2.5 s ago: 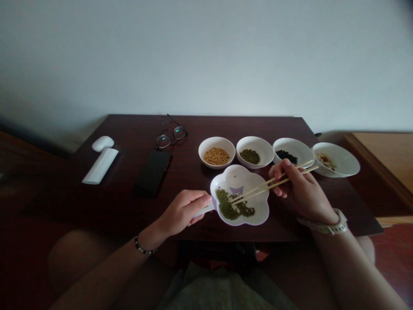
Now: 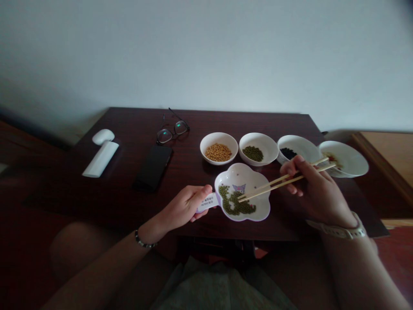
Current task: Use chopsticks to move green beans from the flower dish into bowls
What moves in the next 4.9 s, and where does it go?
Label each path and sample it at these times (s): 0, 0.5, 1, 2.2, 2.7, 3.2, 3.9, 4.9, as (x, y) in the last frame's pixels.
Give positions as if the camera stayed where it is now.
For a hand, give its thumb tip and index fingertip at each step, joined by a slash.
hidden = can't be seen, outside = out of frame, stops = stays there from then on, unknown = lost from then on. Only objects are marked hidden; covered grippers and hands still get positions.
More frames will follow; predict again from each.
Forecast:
pair of wooden chopsticks: (286, 180) (286, 181) (301, 173) (285, 180) (282, 181) (284, 180) (287, 180) (295, 174)
right hand: (294, 156)/(292, 175) (292, 157)/(288, 176) (315, 147)/(313, 166) (290, 157)/(284, 176) (288, 159)/(283, 176) (290, 157)/(286, 175) (290, 157)/(287, 175) (307, 149)/(302, 169)

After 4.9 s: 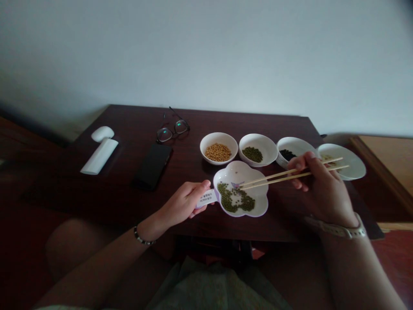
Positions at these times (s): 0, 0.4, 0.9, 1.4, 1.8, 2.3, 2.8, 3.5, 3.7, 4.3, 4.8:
pair of wooden chopsticks: (292, 175) (316, 158) (284, 178) (279, 179) (283, 178) (280, 179) (280, 180) (312, 160) (310, 161) (281, 178) (294, 169)
right hand: (305, 151)/(300, 171) (339, 139)/(325, 158) (291, 155)/(283, 173) (287, 157)/(280, 175) (290, 155)/(285, 173) (287, 158)/(281, 175) (286, 158)/(281, 176) (330, 143)/(321, 159) (331, 145)/(317, 160) (289, 157)/(281, 174) (312, 148)/(304, 166)

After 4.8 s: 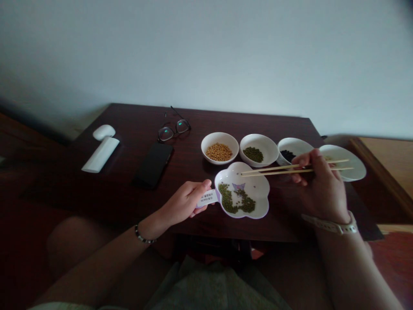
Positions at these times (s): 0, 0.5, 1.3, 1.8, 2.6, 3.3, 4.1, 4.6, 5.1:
pair of wooden chopsticks: (296, 169) (307, 167) (287, 177) (282, 177) (282, 178) (288, 179) (283, 181) (279, 184) (282, 181)
right hand: (315, 148)/(306, 166) (330, 147)/(315, 164) (296, 157)/(287, 173) (290, 158)/(281, 176) (291, 157)/(282, 175) (295, 157)/(292, 175) (289, 160)/(284, 178) (284, 161)/(280, 179) (288, 159)/(284, 177)

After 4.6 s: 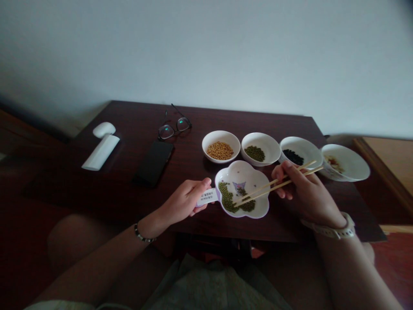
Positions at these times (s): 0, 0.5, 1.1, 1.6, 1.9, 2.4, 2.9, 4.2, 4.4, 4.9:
pair of wooden chopsticks: (277, 184) (281, 182) (288, 177) (289, 178) (290, 179) (287, 180) (319, 159) (299, 177) (295, 179) (294, 181)
flower-shaped dish with handle: (243, 189) (242, 189) (242, 189) (239, 190) (241, 190) (242, 190) (238, 192) (244, 198) (245, 198) (242, 194)
left hand: (212, 179)/(211, 207) (212, 179)/(211, 206) (211, 179)/(209, 207) (208, 180)/(207, 206) (211, 179)/(209, 207) (211, 179)/(210, 207) (208, 181)/(205, 207) (216, 194)/(207, 207) stops
right hand: (283, 161)/(279, 179) (288, 159)/(283, 177) (300, 153)/(296, 172) unknown

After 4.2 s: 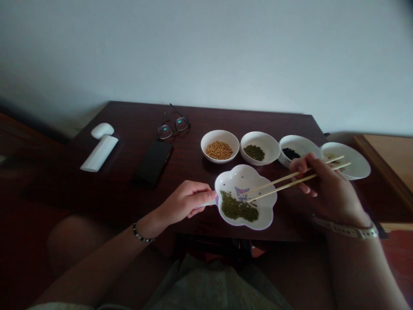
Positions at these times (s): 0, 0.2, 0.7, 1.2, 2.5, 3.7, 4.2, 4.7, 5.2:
pair of wooden chopsticks: (301, 175) (298, 177) (297, 179) (292, 179) (284, 180) (287, 179) (321, 155) (290, 175) (285, 176)

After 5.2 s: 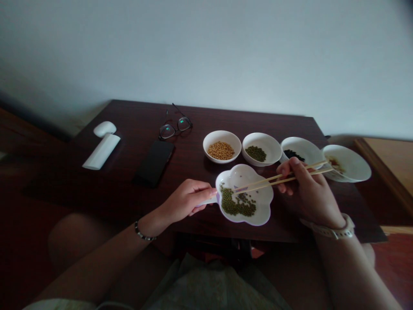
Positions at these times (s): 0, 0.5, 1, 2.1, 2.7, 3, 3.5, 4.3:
pair of wooden chopsticks: (283, 178) (295, 173) (310, 168) (287, 181) (286, 181) (285, 182) (293, 178) (289, 181)
right hand: (292, 158)/(284, 175) (311, 152)/(305, 169) (330, 149)/(318, 166) (294, 159)/(290, 177) (293, 159)/(289, 178) (292, 159)/(288, 178) (307, 154)/(301, 173) (297, 158)/(292, 176)

